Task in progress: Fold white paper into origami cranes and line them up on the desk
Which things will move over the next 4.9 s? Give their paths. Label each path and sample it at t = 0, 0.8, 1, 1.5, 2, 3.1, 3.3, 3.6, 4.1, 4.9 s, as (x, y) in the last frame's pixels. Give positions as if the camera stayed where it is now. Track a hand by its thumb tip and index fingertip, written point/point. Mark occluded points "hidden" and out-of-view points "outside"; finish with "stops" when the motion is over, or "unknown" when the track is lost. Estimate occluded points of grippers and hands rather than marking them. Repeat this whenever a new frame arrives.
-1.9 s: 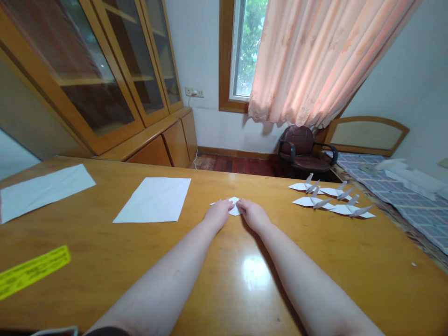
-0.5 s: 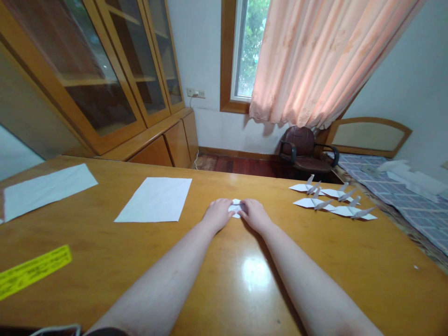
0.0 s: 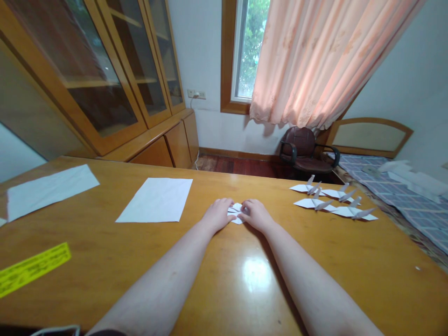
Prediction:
left hand: (235, 217)/(234, 206) (233, 213)/(235, 205) (231, 210)/(234, 207) (230, 209)/(238, 201) (239, 217)/(237, 202) (233, 209)/(232, 211) (233, 209)/(232, 210) (233, 210)/(235, 208) (238, 226)/(233, 217) (235, 218)/(229, 216)
right hand: (240, 216)/(242, 212) (240, 213)/(243, 209) (239, 214)/(241, 210) (244, 208)/(235, 203) (239, 216)/(234, 202) (242, 210)/(245, 210) (242, 210)/(245, 211) (242, 210)/(246, 210) (241, 210)/(246, 211) (246, 212)/(250, 211)

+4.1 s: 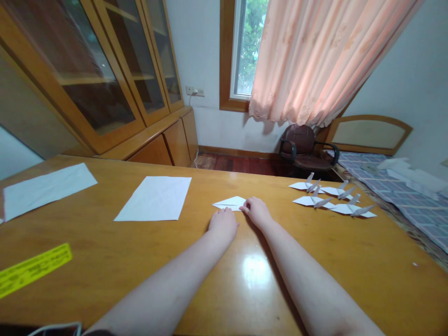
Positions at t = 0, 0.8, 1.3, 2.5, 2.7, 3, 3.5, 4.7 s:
left hand: (237, 224)/(232, 215) (234, 216)/(228, 214) (232, 207)/(235, 204) (234, 211)/(237, 205) (237, 213)/(236, 205) (236, 211)/(236, 210) (233, 207)/(232, 209) (236, 216)/(238, 207)
right hand: (241, 208)/(245, 209) (246, 210)/(249, 209) (243, 210)/(240, 205) (238, 216)/(234, 205) (238, 214)/(238, 211) (238, 211)/(240, 213) (241, 207)/(244, 209) (237, 213)/(234, 199)

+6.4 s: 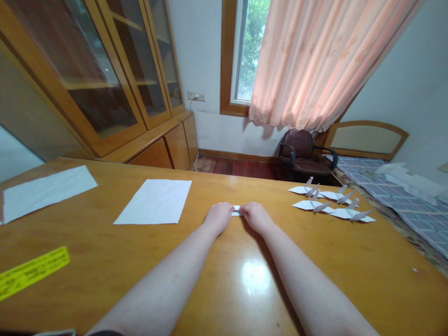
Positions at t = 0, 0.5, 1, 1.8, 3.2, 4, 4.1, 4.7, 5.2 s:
partly folded white paper crane: (237, 210) (237, 217) (236, 216) (238, 217) (235, 217) (237, 197) (238, 196) (234, 197) (238, 202)
left hand: (233, 210)/(233, 213) (237, 212)/(233, 216) (228, 211)/(226, 205) (244, 229)/(229, 209) (233, 214)/(233, 215) (232, 202)/(226, 197) (237, 205)/(235, 204) (237, 205)/(239, 209) (238, 202)/(238, 203)
right hand: (242, 212)/(240, 215) (237, 212)/(239, 216) (242, 212)/(248, 205) unknown

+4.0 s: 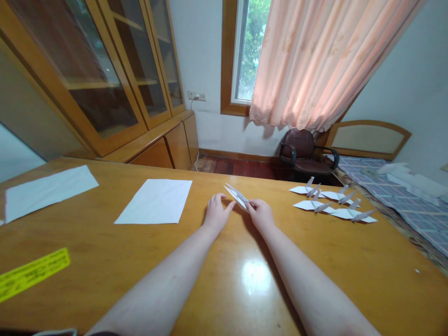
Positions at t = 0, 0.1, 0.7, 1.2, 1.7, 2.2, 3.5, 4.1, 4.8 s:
partly folded white paper crane: (238, 197) (238, 196) (235, 197) (238, 202) (237, 210) (240, 216) (241, 218) (240, 220) (246, 209)
left hand: (233, 202)/(227, 197) (237, 205)/(235, 204) (237, 205)/(239, 209) (238, 202)/(238, 203) (238, 204)/(238, 206) (243, 211)/(243, 212) (242, 210)/(240, 204) (244, 216)/(244, 218) (242, 215)/(244, 215)
right hand: (246, 203)/(243, 204) (245, 203)/(243, 204) (241, 207)/(237, 205) (239, 206)/(238, 204) (237, 209)/(237, 211) (240, 207)/(240, 206) (243, 205)/(242, 207) (246, 201)/(246, 207) (253, 197)/(255, 206)

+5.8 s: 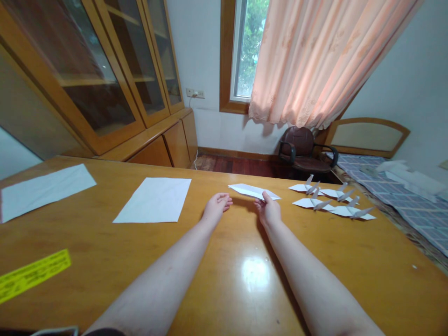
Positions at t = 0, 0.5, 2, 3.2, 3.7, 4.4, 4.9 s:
partly folded white paper crane: (253, 192) (232, 195) (238, 203) stops
left hand: (229, 197)/(229, 196) (232, 198)/(232, 198) (239, 205)/(234, 193) (235, 205)/(237, 204) (239, 205)/(237, 205) (236, 201)/(234, 197) (236, 203)/(234, 194)
right hand: (263, 192)/(263, 193) (242, 200)/(240, 200) (241, 202)/(240, 202) (245, 203)/(242, 202) (239, 205)/(240, 202) (238, 207)/(239, 197) (240, 204)/(242, 195)

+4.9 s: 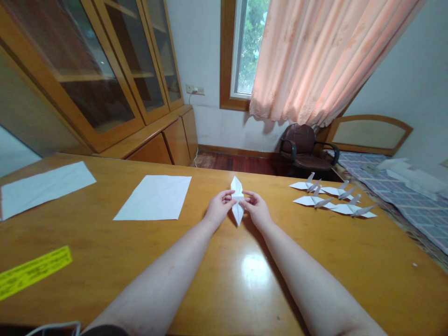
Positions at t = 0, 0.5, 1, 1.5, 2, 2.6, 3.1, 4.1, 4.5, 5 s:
left hand: (237, 201)/(234, 192) (239, 202)/(239, 194) (237, 201)/(239, 197) (238, 201)/(240, 200) (237, 201)/(239, 200) (239, 202)/(240, 204) (244, 209)/(241, 206) (237, 199)/(233, 193) (236, 199)/(234, 199) (242, 203)/(239, 198)
right hand: (241, 202)/(242, 193) (241, 201)/(242, 193) (241, 202)/(241, 198) (242, 202)/(241, 200) (243, 201)/(241, 201) (245, 198)/(246, 196) (249, 195)/(246, 197) (240, 202)/(239, 205) (239, 201)/(236, 202) (244, 198)/(244, 199)

